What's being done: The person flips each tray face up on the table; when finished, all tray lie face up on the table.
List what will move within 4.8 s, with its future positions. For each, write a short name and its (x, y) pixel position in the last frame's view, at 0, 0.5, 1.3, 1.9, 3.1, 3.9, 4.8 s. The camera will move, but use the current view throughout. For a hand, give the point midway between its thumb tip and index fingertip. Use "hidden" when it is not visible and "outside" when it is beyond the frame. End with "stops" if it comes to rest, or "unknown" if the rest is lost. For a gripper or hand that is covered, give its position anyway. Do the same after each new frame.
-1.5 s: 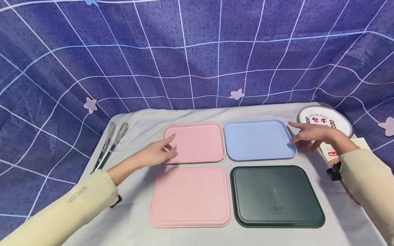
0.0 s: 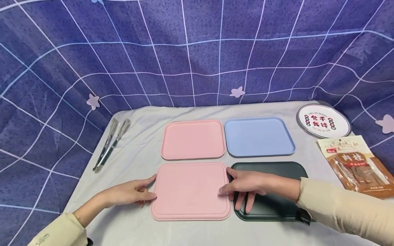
pink plastic tray: (191, 191) (190, 190) (185, 190) (183, 186) (183, 183) (183, 181) (186, 181)
left hand: (152, 184) (150, 183) (144, 182) (143, 176) (143, 169) (145, 170) (151, 170)
right hand: (219, 178) (219, 178) (216, 180) (214, 180) (214, 179) (214, 179) (213, 173)

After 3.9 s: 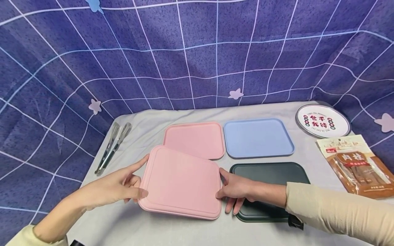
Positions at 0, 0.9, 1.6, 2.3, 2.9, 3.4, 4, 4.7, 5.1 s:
pink plastic tray: (182, 182) (184, 182) (190, 182) (195, 181) (198, 182) (203, 180) (228, 174) (222, 166) (211, 165)
left hand: (144, 172) (150, 172) (159, 169) (166, 169) (173, 173) (174, 175) (165, 169) (166, 167) (162, 163)
right hand: (213, 181) (212, 174) (170, 140) (170, 148) (174, 149) (182, 148) (215, 134) (240, 128) (237, 133)

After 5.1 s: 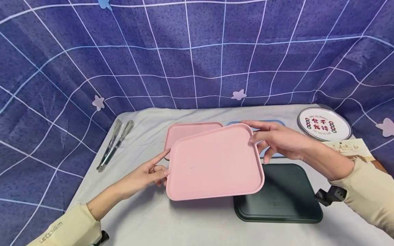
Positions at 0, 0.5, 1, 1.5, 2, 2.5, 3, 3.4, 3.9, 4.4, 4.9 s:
pink plastic tray: (214, 163) (209, 168) (199, 175) (196, 180) (195, 183) (194, 186) (193, 187) stops
left hand: (165, 161) (160, 165) (154, 169) (152, 171) (153, 174) (154, 177) stops
right hand: (240, 132) (236, 140) (231, 157) (227, 167) (226, 172) (226, 176) (224, 177) stops

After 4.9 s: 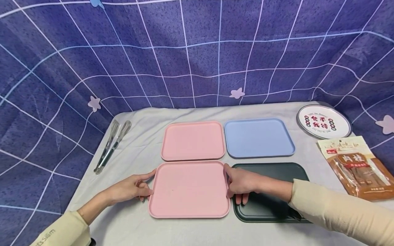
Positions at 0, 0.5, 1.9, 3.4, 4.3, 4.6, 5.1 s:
dark green plastic tray: (275, 193) (275, 193) (275, 193) (275, 192) (275, 189) (278, 183) (278, 178)
left hand: (151, 181) (152, 181) (226, 179) (229, 191) (230, 185) (238, 175) (246, 165)
right hand: (221, 178) (222, 179) (295, 178) (304, 185) (306, 184) (306, 183) (303, 180)

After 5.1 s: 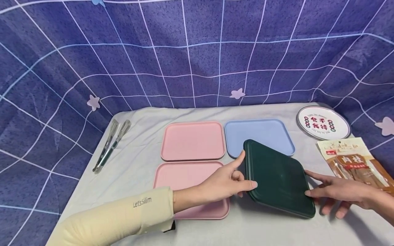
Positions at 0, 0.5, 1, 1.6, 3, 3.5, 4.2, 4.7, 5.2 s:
dark green plastic tray: (279, 179) (277, 178) (278, 177) (281, 177) (337, 169) (316, 166) (290, 163) (281, 164) (277, 173)
left hand: (247, 165) (244, 166) (247, 166) (253, 165) (244, 184) (237, 169) (228, 158) (225, 154) (224, 162)
right hand: (303, 181) (279, 157) (248, 144) (251, 151) (333, 127) unknown

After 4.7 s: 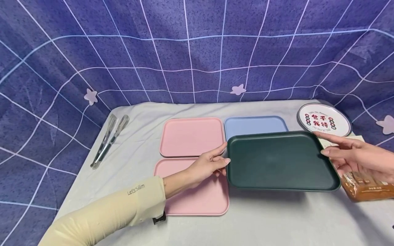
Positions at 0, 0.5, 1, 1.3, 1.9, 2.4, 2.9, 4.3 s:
dark green plastic tray: (281, 161) (276, 170) (275, 176) (276, 181) (276, 186) (276, 185) (274, 184) (272, 184)
left hand: (225, 151) (224, 160) (224, 165) (225, 171) (227, 178) (229, 178) (229, 178) (226, 174)
right hand: (316, 142) (316, 159) (314, 167) (313, 171) (309, 178) (307, 178) (304, 175) (303, 175)

